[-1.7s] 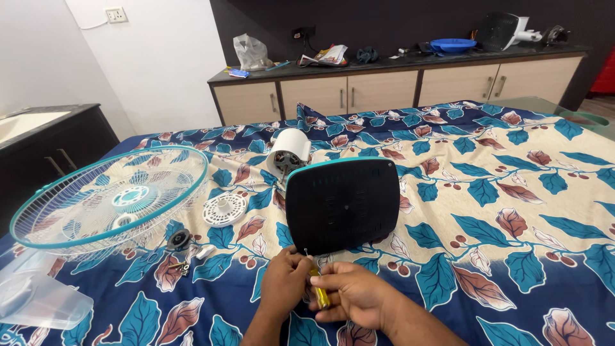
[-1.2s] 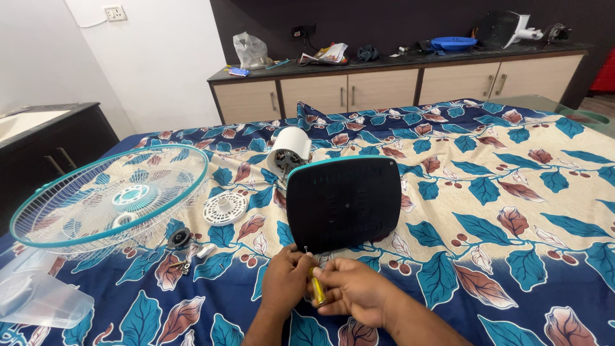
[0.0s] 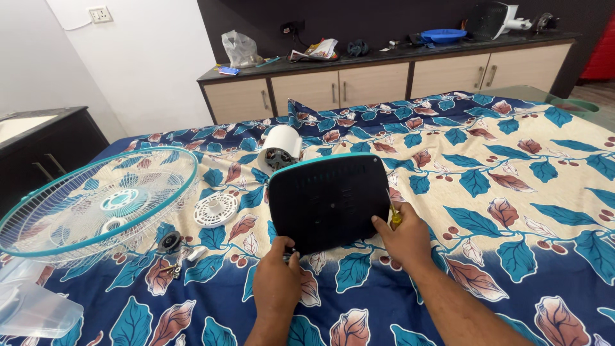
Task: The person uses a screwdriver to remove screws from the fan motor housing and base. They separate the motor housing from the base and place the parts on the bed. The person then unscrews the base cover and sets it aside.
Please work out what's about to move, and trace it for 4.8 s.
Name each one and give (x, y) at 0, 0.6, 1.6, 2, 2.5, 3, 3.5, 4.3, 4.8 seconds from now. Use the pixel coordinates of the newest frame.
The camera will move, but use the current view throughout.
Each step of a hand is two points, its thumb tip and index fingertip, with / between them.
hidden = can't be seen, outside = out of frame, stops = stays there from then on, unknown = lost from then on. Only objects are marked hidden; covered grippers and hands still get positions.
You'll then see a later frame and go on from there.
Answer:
yellow-handled screwdriver: (394, 215) (392, 217) (391, 218) (391, 219) (390, 219) (390, 219) (392, 217) (382, 219) (373, 207)
fan body with black and teal base: (330, 202) (326, 206) (324, 206) (323, 208) (323, 209) (324, 208) (323, 209) (296, 214) (300, 214)
small metal screw: (291, 251) hidden hidden hidden hidden hidden (211, 270) stops
left hand: (296, 252)/(290, 243) (285, 248)/(280, 253) (282, 248)/(275, 252) (282, 254)/(280, 259) (204, 258)/(198, 262) (212, 266)/(200, 267) (275, 242)/(256, 232) (272, 249)/(236, 229) (271, 248)/(244, 233)
right hand: (373, 219)/(389, 212) (371, 221)/(386, 221) (370, 220)/(384, 220) (370, 221)/(385, 221) (370, 220)/(384, 220) (370, 220)/(384, 220) (377, 213)/(385, 220) (376, 225)/(375, 232) (365, 216)/(365, 203)

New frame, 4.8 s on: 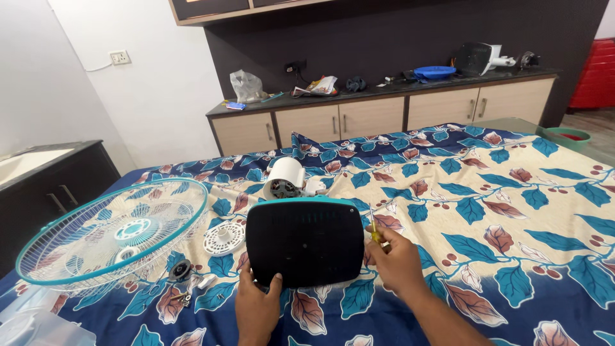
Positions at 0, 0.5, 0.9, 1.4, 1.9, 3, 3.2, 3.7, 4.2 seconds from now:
yellow-handled screwdriver: (375, 234) (357, 249) (352, 250) (352, 249) (347, 249) (349, 245) (349, 244) (346, 242) (363, 237)
left hand: (278, 275)/(251, 260) (277, 276)/(251, 260) (276, 275)/(251, 261) (276, 275)/(252, 262) (276, 276)/(250, 263) (276, 276)/(252, 265) (276, 275)/(252, 260) (338, 285)/(318, 248) (269, 255)/(239, 241)
right hand: (368, 242)/(367, 230) (356, 246)/(353, 246) (356, 246)/(347, 249) (356, 245)/(344, 248) (353, 245)/(340, 247) (358, 240)/(341, 241) (359, 240)/(342, 239) (358, 236)/(342, 238) (370, 231)/(354, 234)

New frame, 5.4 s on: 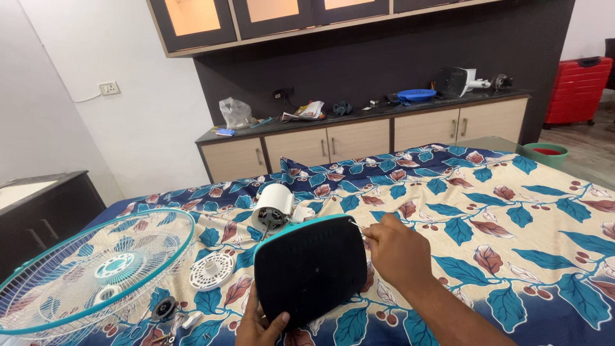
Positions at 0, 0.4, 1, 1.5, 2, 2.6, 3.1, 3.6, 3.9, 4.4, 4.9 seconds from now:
right hand: (367, 237)/(367, 232) (369, 231)/(369, 237) (367, 235)/(364, 234) (370, 228)/(367, 233) (369, 228)/(367, 229) (375, 246)/(376, 231) (374, 229)/(380, 220) (374, 232)/(388, 221) (364, 232)/(377, 223) stops

